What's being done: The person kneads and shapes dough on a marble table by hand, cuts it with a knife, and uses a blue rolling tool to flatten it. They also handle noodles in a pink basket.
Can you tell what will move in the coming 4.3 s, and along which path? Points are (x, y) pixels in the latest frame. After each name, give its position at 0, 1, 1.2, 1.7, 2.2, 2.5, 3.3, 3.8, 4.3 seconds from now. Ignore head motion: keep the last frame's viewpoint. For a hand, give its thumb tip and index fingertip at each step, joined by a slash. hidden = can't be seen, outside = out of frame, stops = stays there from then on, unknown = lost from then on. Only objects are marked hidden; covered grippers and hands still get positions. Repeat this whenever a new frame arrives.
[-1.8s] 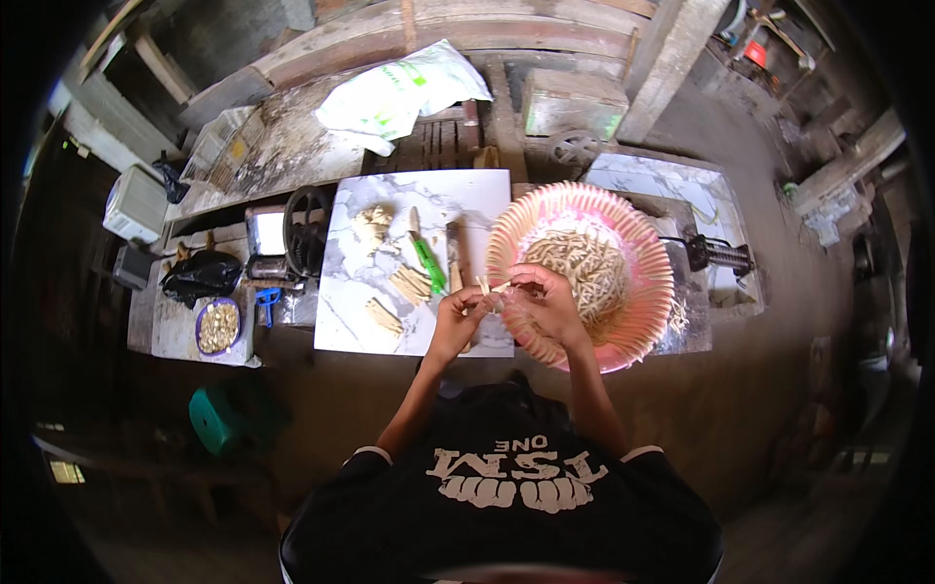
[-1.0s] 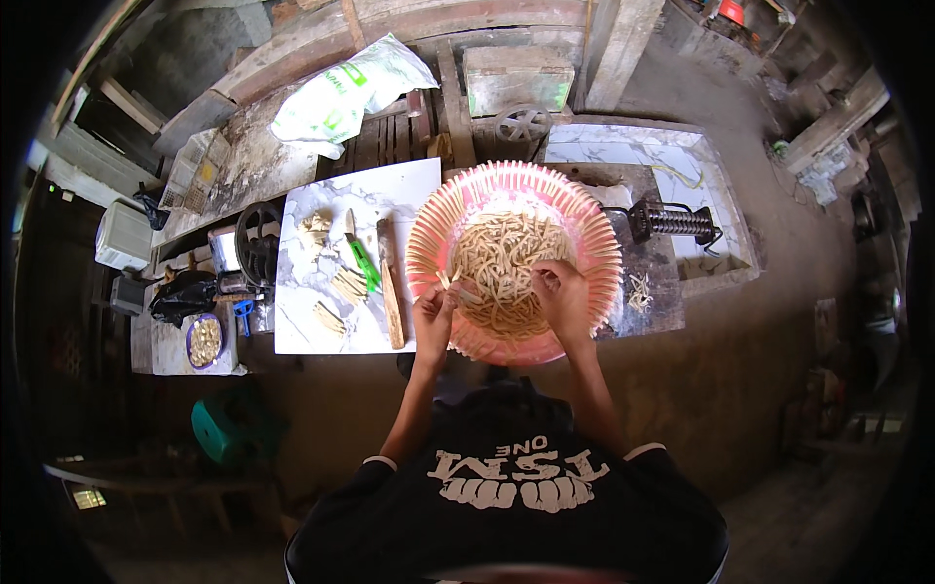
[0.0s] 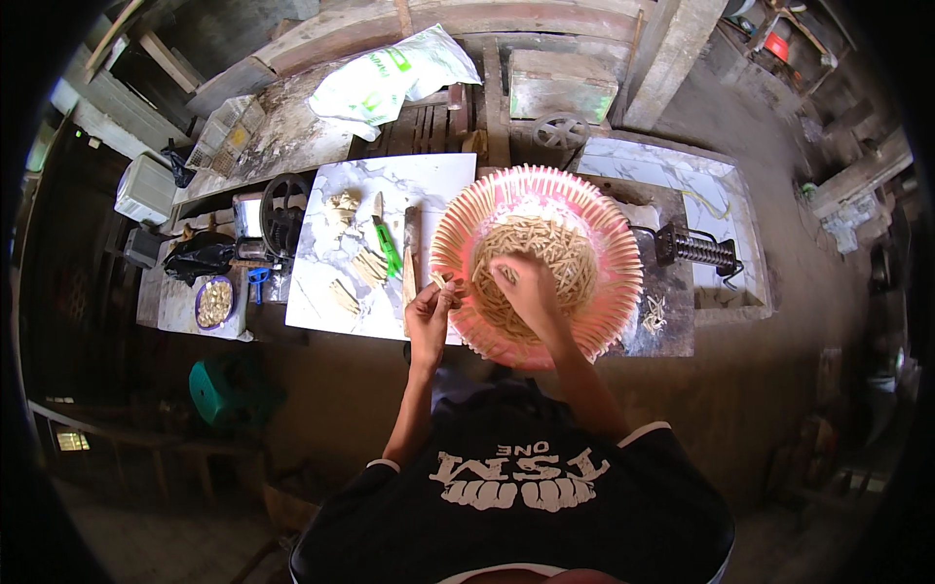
bunch of dough strips: (440, 282) (483, 289) (517, 293) hidden hidden hidden hidden hidden hidden
bunch of dough strips: (345, 296) (345, 296) (345, 296) (345, 296) (345, 296) (345, 296) (347, 295) (340, 296) (311, 272)
left hand: (451, 290)/(460, 289) (487, 299)/(490, 285) (507, 310)/(511, 292) (505, 311)/(504, 292) (441, 303)/(439, 294) (420, 313)/(409, 294) (434, 312)/(429, 296) (429, 309)/(424, 296) (469, 314)/(459, 282)
right hand: (495, 279)/(498, 267) (561, 298)/(566, 295) (534, 301)/(531, 298) (571, 288)/(577, 277) (488, 294)/(487, 281) (443, 300)/(437, 283) (459, 305)/(446, 295) (452, 306)/(449, 304) (458, 291)/(460, 285)

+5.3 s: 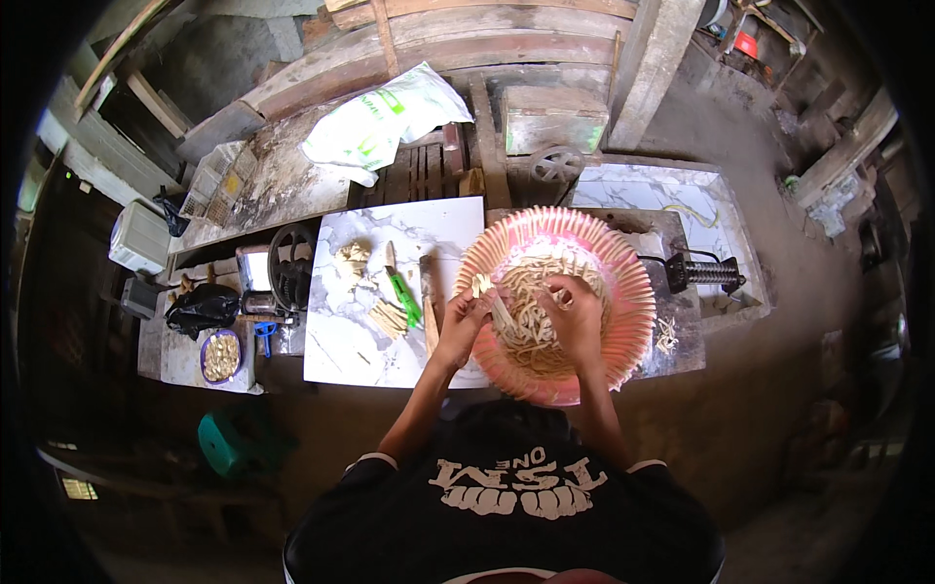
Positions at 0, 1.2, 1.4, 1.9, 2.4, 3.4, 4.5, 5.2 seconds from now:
bunch of dough strips: (484, 289) (564, 318) (567, 314) (566, 317) (537, 309) hidden hidden hidden
bunch of dough strips: (384, 321) (384, 321) (384, 321) (384, 321) (384, 321) (384, 321) (443, 311) (435, 303)
left hand: (491, 300)/(503, 292) (501, 304)/(508, 298) (516, 300)/(522, 296) (502, 288)/(513, 293) (491, 289)/(501, 281) (479, 320)/(474, 307) (449, 351)/(446, 348) (431, 335)/(425, 330)
right hand: (543, 299)/(552, 290) (553, 288)/(554, 285) (537, 293)/(539, 286) (522, 298)/(518, 290) (559, 276)/(562, 266) (524, 316)/(527, 309) (467, 310)/(463, 305) (469, 304)/(469, 295)

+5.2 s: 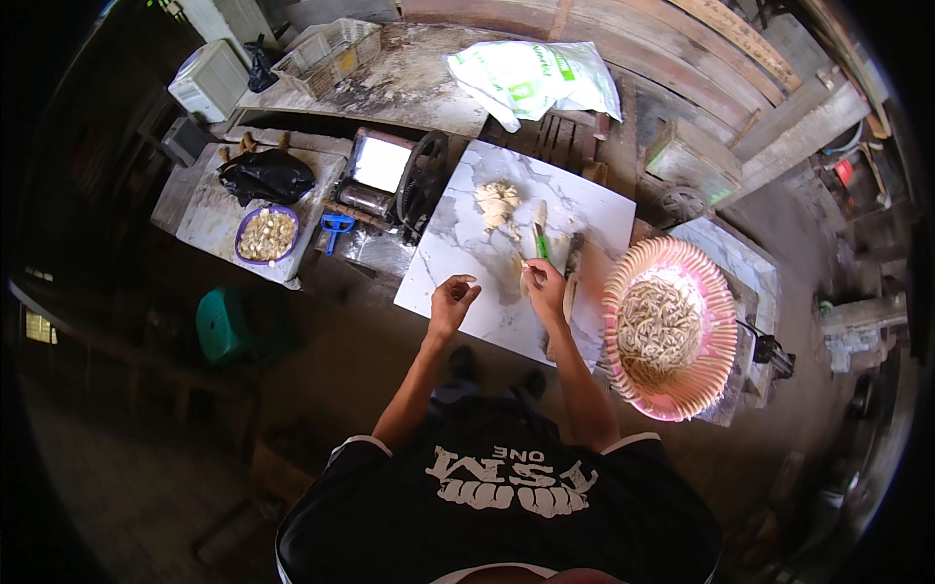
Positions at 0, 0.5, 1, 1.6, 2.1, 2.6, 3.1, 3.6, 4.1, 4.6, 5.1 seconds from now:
bunch of dough strips: (524, 269) (626, 300) (666, 329) (636, 320) (625, 305) hidden hidden hidden hidden hidden hidden
bunch of dough strips: (525, 270) (525, 270) (525, 270) (525, 270) (525, 270) (525, 270) (522, 271) (529, 276) (527, 276) (522, 275) (544, 284)
left hand: (478, 292)/(474, 284) (566, 295)/(569, 280) (610, 334)/(615, 322) (576, 309)/(583, 303) (580, 303)/(582, 303) (535, 298)/(532, 290) (476, 279)/(476, 273) (493, 286)/(494, 280) stops
right hand: (525, 277)/(528, 268) (592, 301)/(601, 290) (622, 323)/(629, 312) (594, 321)/(599, 309) (613, 322)/(620, 316) (579, 312)/(584, 305) (512, 286)/(515, 267) (530, 305)/(536, 292) (529, 300)/(536, 291) (528, 300)/(529, 287) (553, 295)/(561, 288)

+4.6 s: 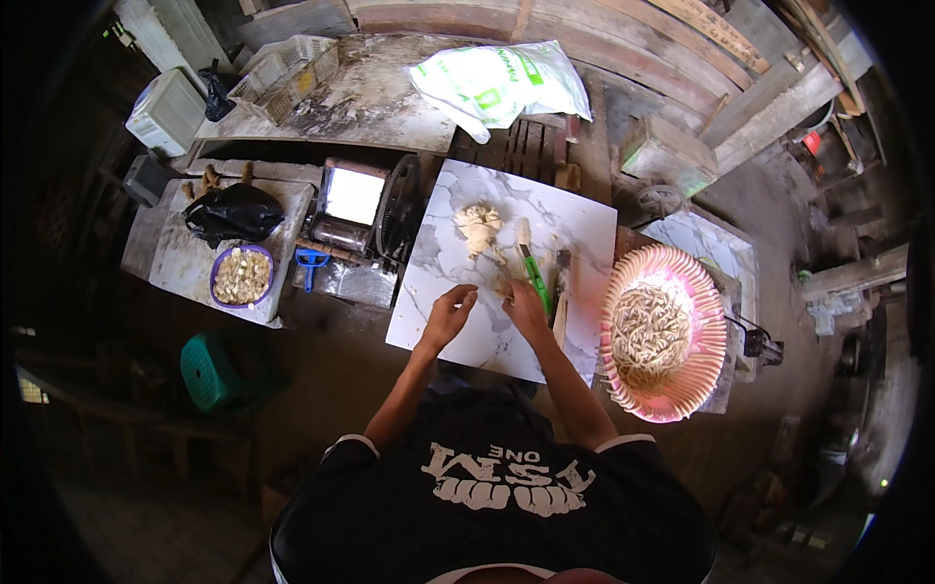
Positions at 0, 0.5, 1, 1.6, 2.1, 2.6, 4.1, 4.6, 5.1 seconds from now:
green utility knife: (535, 277) (535, 277) (535, 277) (535, 277) (535, 277) (535, 277) (497, 269) (537, 288) (551, 302)
bunch of dough strips: (504, 289) (529, 299) (589, 308) (637, 325) (651, 329) (646, 331) hidden hidden hidden
left hand: (474, 297)/(475, 290) (468, 300)/(469, 293) (551, 334)/(554, 307) (569, 323)/(573, 314) (569, 317)/(573, 314) (556, 324)/(559, 318) (449, 289)/(450, 283) (486, 307)/(487, 297) (529, 304)/(534, 288)
right hand: (508, 306)/(509, 293) (533, 299)/(541, 291) (566, 316)/(576, 309) (607, 316)/(613, 312) (578, 321)/(571, 321) (572, 315)/(567, 311) (485, 305)/(489, 284) (532, 317)/(544, 296) (540, 341)/(559, 318)

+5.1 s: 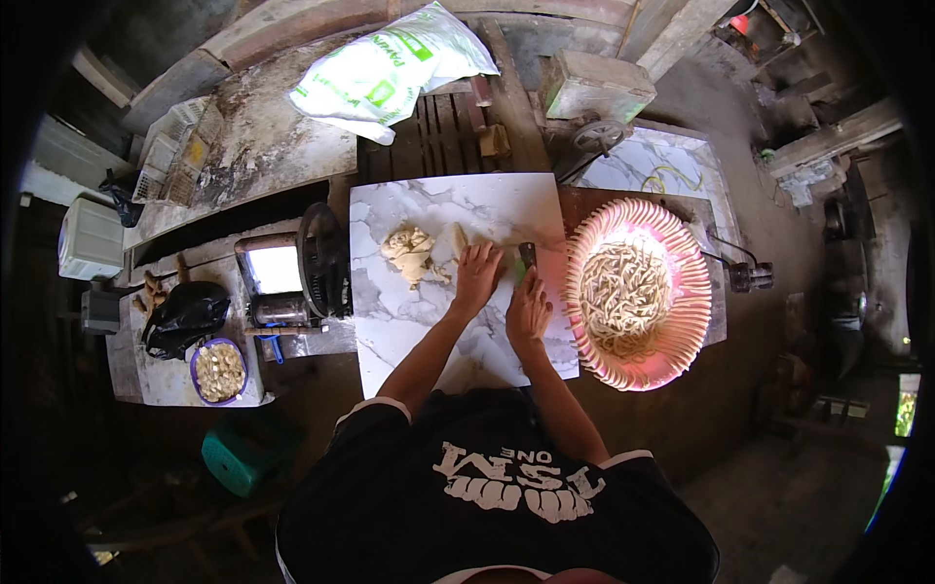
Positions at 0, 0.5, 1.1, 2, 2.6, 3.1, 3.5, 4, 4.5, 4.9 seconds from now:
green utility knife: (519, 269) (495, 276) (486, 282) (484, 274) (503, 255) (500, 265) (497, 275) stops
lump of dough scraps: (408, 251) (408, 251) (408, 251) (408, 251) (408, 251) (408, 251) (394, 247) (407, 245) (437, 273) (432, 252)
small oblong dough piece: (460, 241) (462, 245) (454, 245) (458, 236) (462, 235) (434, 243) hidden hidden hidden hidden
left hand: (499, 270)/(499, 254) (475, 278)/(473, 268) (464, 272)/(463, 256) (460, 270)/(456, 252) (458, 271)/(458, 247) (441, 274)/(439, 257) (416, 261)/(410, 247) (428, 235)/(431, 235) (452, 249)/(469, 256) (447, 269)/(455, 271)
right hand: (522, 303)/(534, 275) (499, 319)/(499, 288) (497, 312)/(492, 289) (495, 304)/(488, 288) (498, 287)/(497, 268) (460, 283)/(459, 245) (423, 281)/(424, 250) (438, 263)/(439, 244) (456, 295)/(466, 272) (470, 263)/(471, 274)

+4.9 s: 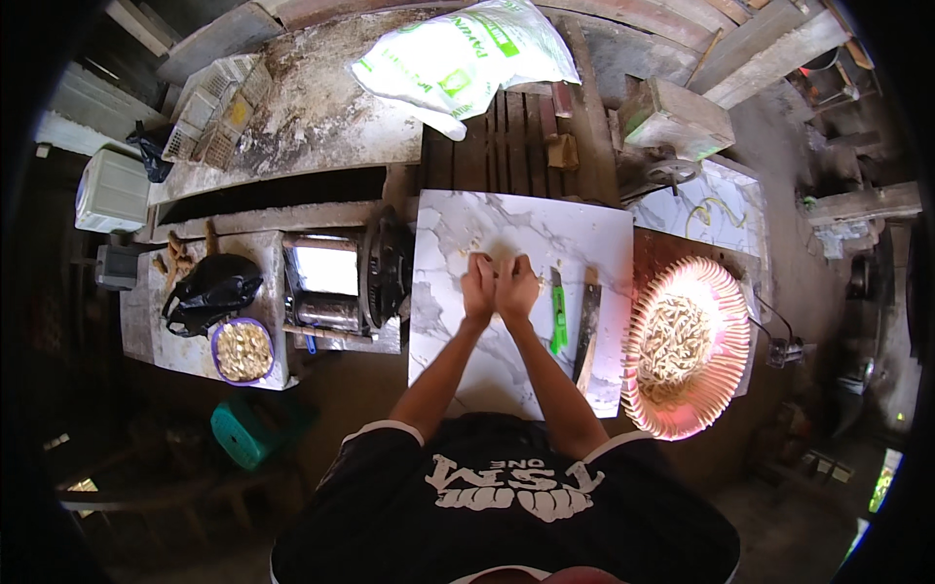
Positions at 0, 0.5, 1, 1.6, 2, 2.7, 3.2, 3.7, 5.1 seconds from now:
green utility knife: (558, 311) (558, 311) (558, 311) (558, 311) (558, 311) (558, 311) (558, 292) (541, 294) (471, 266)
lump of dough scraps: (498, 273) (490, 263) (496, 269) (509, 255) (458, 260) (479, 276) (488, 269) (481, 275) (441, 309)
left hand: (487, 266)/(494, 269) (477, 235)/(484, 234) (479, 248)/(484, 251) (490, 235)/(494, 240) (429, 249)/(436, 246) (502, 261)/(493, 263) (504, 256)/(494, 258) (499, 263)/(490, 265) (453, 285)/(445, 288)
right hand: (511, 263)/(510, 273) (515, 238)/(513, 248) (507, 254)/(505, 265) (512, 239)/(513, 245) (471, 244)/(473, 241) (519, 277)/(524, 265) (538, 306)/(548, 291) (534, 298)/(535, 302) (482, 262)/(481, 251)

